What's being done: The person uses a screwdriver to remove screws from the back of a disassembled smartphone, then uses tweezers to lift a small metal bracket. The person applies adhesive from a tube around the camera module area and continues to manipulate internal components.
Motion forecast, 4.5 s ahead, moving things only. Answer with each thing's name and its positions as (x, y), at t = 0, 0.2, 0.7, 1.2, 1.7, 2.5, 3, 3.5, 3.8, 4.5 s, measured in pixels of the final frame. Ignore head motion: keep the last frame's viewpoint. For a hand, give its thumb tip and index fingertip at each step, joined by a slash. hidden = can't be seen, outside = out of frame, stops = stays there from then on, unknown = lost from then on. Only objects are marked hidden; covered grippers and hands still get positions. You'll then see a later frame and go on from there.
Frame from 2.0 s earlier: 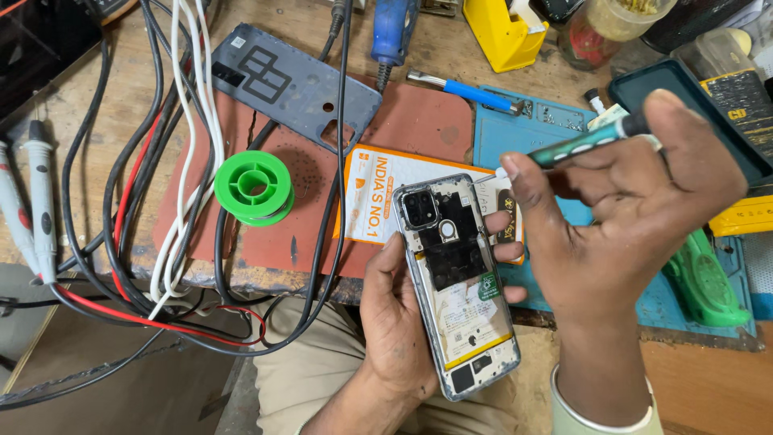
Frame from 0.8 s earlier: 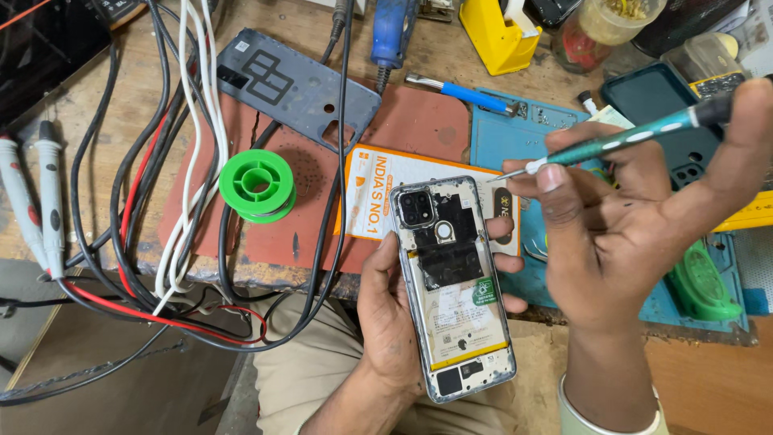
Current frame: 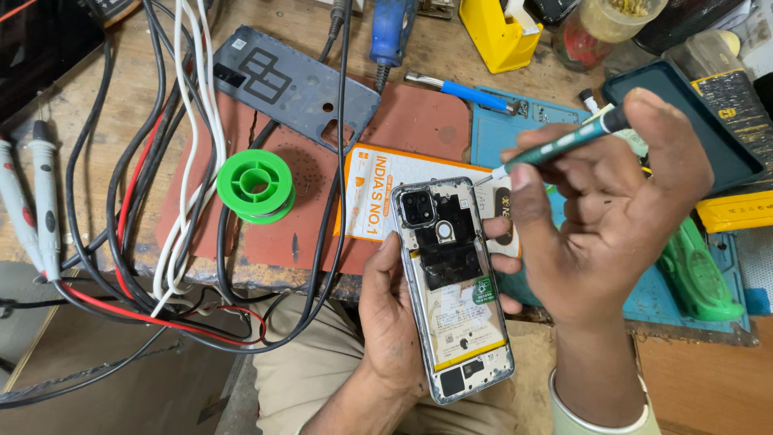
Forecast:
smartphone with exposed back: (454, 288) (453, 288) (456, 290) (457, 289) (454, 290) (453, 292) (451, 292) (446, 266) (428, 191) (421, 196)
green precision screwdriver: (559, 146) (560, 147) (565, 136) (565, 135) (688, 34) (649, 62) (611, 85) (683, 124) (640, 241) (586, 265)
left hand: (391, 230)/(481, 205) (389, 232)/(478, 204) (396, 233)/(483, 209) (393, 231)/(486, 209) (391, 233)/(478, 206) (389, 236)/(479, 210) (386, 235)/(475, 208) (377, 220)/(467, 187) (362, 176)/(434, 131) (357, 183)/(434, 132)
right hand: (523, 177)/(632, 136) (525, 169)/(647, 120) (527, 166)/(638, 116) (531, 168)/(667, 91) (671, 65)/(758, 4) (624, 75)/(653, 57) (586, 101)/(611, 87) (667, 135)/(708, 100) (600, 252)/(759, 225) (549, 283)/(699, 256)

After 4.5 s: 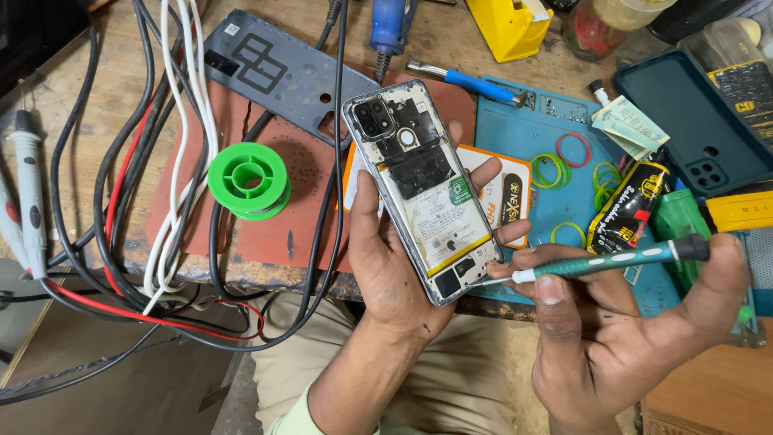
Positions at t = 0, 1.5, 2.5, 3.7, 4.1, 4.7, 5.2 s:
smartphone with exposed back: (423, 191) (412, 196) (411, 202) (416, 199) (417, 200) (415, 196) (383, 203)
green precision screwdriver: (592, 265) (569, 269) (652, 130) (577, 313) (577, 316) (559, 304) (552, 295)
left hand: (356, 177)/(436, 124) (344, 185)/(407, 126) (342, 189)/(408, 132) (342, 188)/(416, 129) (342, 187)/(416, 130) (342, 194)/(409, 129) (298, 231)/(370, 138)
right hand: (552, 282)/(711, 259) (523, 272)/(682, 240) (625, 157)/(720, 117) (535, 328)/(694, 314) (538, 325)/(687, 313) (567, 340)/(629, 255) (509, 309)/(656, 261)

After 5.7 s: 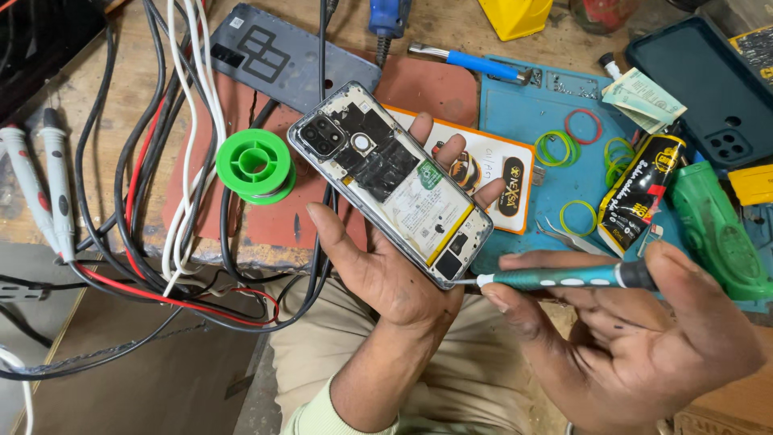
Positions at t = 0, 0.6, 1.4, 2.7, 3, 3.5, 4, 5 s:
green precision screwdriver: (556, 278) (549, 272) (549, 276) (568, 258) (565, 259) (585, 247) (650, 197) (605, 176)
left hand: (306, 218)/(384, 125) (305, 219)/(384, 121) (320, 205)/(396, 119) (317, 206)/(399, 118) (318, 203)/(402, 119) (320, 205)/(400, 119) (315, 210)/(401, 116) (372, 196)/(399, 121)
right hand: (511, 290)/(668, 237) (507, 312)/(631, 246) (530, 290)/(646, 244) (542, 270)/(688, 202) (523, 277)/(670, 217) (536, 276)/(709, 205) (597, 218)/(765, 196) (570, 203)/(729, 129)

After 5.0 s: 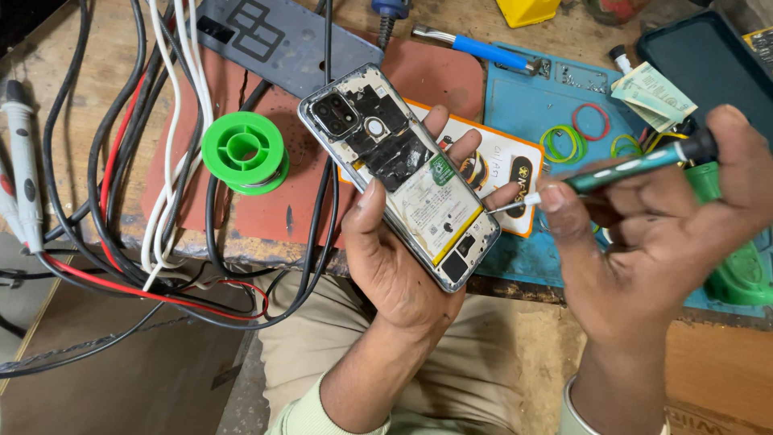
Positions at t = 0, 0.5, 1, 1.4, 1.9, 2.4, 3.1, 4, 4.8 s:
green precision screwdriver: (610, 174) (589, 177) (599, 174) (689, 142) (656, 75) (665, 79) (577, 265) (566, 272) (571, 252)
left hand: (370, 188)/(399, 109) (367, 191)/(394, 109) (370, 189)/(390, 111) (365, 192)/(395, 111) (363, 195)/(391, 112) (359, 194)/(387, 110) (339, 192)/(407, 113) (345, 191)/(410, 113) (346, 190)/(402, 114)
right hand: (574, 202)/(739, 130) (553, 211)/(684, 153) (550, 204)/(701, 131) (621, 182)/outside (646, 108)/(746, 52) (653, 105)/(755, 52) (567, 282)/(695, 251) (531, 299)/(673, 220) (511, 270)/(660, 195)

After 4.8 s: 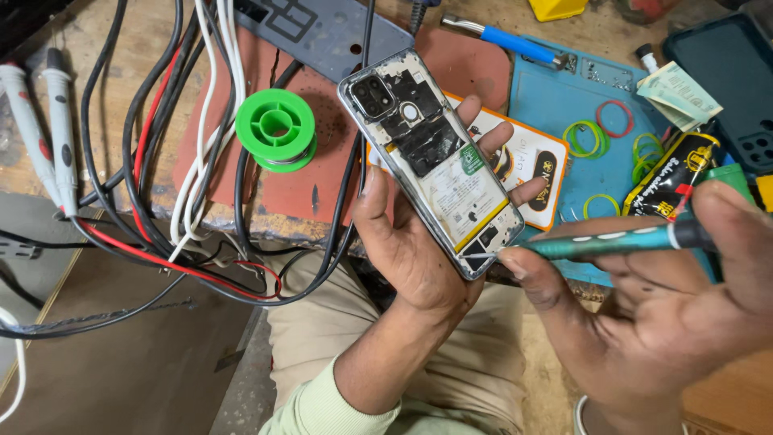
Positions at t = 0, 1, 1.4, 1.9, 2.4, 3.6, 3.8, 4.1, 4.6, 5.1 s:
green precision screwdriver: (592, 244) (575, 234) (577, 244) (555, 247) (748, 142) (687, 186) (635, 209) (630, 212) (625, 216) (625, 220)
left hand: (367, 175)/(425, 103) (364, 170)/(422, 100) (364, 178)/(421, 106) (357, 179)/(421, 101) (352, 181)/(419, 101) stops
right hand: (528, 262)/(689, 188) (525, 256)/(688, 164) (514, 261)/(665, 179) (497, 267)/(662, 177) (678, 181)/outside (638, 206)/outside (591, 221)/(744, 181) (588, 223)/(747, 181) (581, 230)/(737, 195) (576, 234)/(738, 201)

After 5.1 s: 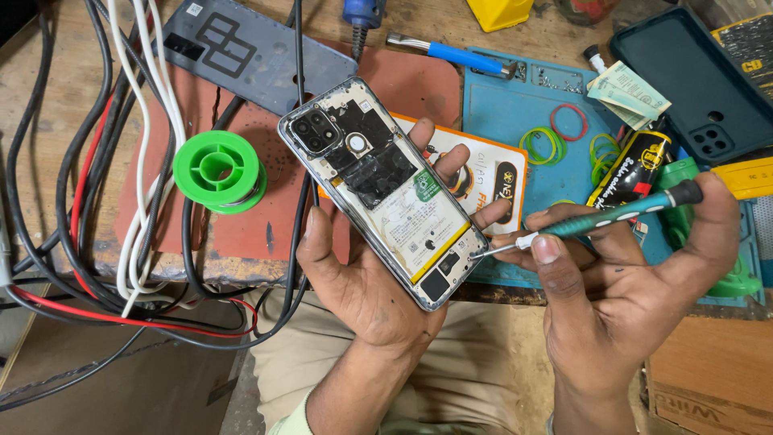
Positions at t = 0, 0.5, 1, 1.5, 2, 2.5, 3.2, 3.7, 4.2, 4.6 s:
smartphone with exposed back: (383, 193) (382, 192) (380, 193) (381, 193) (386, 196) (384, 197) (359, 199) (362, 203) stops
green precision screwdriver: (589, 221) (592, 242) (586, 247) (567, 229) (570, 232) (578, 230) (556, 165) (766, 119) outside (542, 321)
orange and white flat box: (434, 175) (434, 175) (434, 175) (434, 175) (434, 175) (434, 175) (450, 167) (747, 13) (653, 410) hidden
left hand: (308, 211)/(379, 122) (310, 213)/(380, 121) (308, 213)/(380, 124) (311, 214)/(382, 126) (315, 213)/(381, 127) (305, 220)/(376, 128) (277, 249)/(348, 124) (284, 247)/(336, 130) (275, 255)/(329, 138) (271, 248)/(334, 135)
right hand: (544, 239)/(694, 195) (529, 249)/(707, 233) (536, 253)/(694, 225) (526, 249)/(659, 189) (520, 257)/(671, 183) (522, 262)/(670, 193) (509, 212)/(560, 95) (689, 109)/(752, 77) (687, 399)/(665, 365) (520, 314)/(523, 335)

